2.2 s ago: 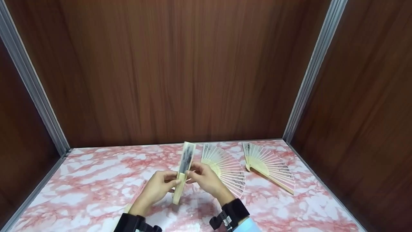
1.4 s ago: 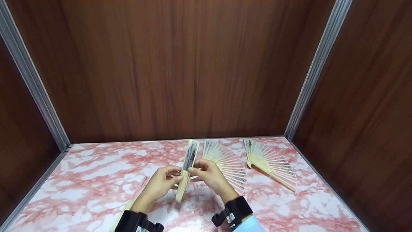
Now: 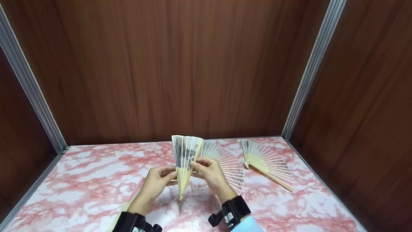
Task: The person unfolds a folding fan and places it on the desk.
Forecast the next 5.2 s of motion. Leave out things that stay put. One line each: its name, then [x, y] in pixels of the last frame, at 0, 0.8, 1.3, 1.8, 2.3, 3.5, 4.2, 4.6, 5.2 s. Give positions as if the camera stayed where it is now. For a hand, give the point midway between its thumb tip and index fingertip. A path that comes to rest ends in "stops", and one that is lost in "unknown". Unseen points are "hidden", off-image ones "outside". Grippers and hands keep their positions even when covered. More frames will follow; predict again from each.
white painted folding fan: [185, 161] [185, 157] [184, 154] [184, 152] [181, 147] [175, 138] [181, 141] [180, 138] [178, 139]
left hand: [182, 168] [179, 166] [180, 166] [177, 164] [171, 160] [159, 154] [165, 154] [164, 153] [178, 158]
right hand: [194, 160] [199, 157] [203, 155] [207, 153] [208, 151] [213, 149] [207, 152] [198, 153] [198, 153]

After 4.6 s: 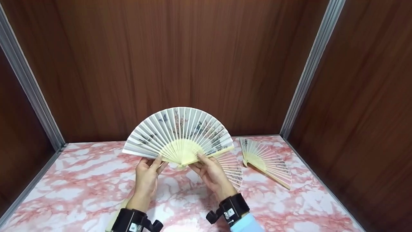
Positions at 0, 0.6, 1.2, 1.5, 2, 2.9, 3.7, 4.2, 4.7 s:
white painted folding fan: [180, 136] [178, 137] [176, 135] [172, 135] [173, 142] [167, 156] [164, 164] stops
left hand: [164, 151] [178, 155] [182, 157] [177, 156] [160, 153] [149, 153] [146, 159] stops
right hand: [198, 151] [197, 151] [198, 150] [202, 152] [192, 161] [178, 176] [170, 188] stops

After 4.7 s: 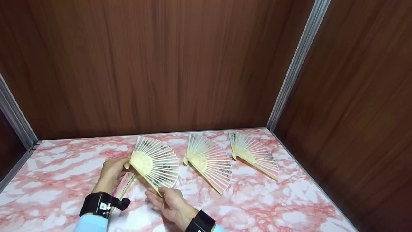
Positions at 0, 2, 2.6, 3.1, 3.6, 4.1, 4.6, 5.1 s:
pink and white folding fan: [123, 188] [135, 211] [149, 210] [172, 194] [182, 182] [179, 164] [183, 160] [183, 156]
left hand: [135, 156] [123, 207] [137, 202] [168, 181] [182, 170] [178, 157] [175, 154] [172, 153]
right hand: [157, 187] [150, 202] [161, 191] [174, 163] [184, 150] [178, 155] [180, 153] [184, 149]

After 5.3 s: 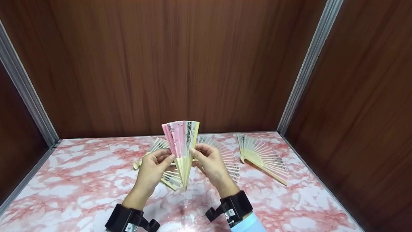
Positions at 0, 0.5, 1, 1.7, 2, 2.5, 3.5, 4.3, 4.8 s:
pink and white folding fan: [182, 149] [181, 143] [180, 141] [175, 125] [174, 119] [179, 124] [171, 126] [128, 137] [110, 166]
left hand: [179, 152] [173, 149] [172, 148] [154, 141] [151, 139] [155, 140] [171, 146] [112, 142] unknown
right hand: [192, 148] [199, 144] [202, 143] [215, 136] [215, 136] [200, 142] [193, 144] [152, 161] [130, 193]

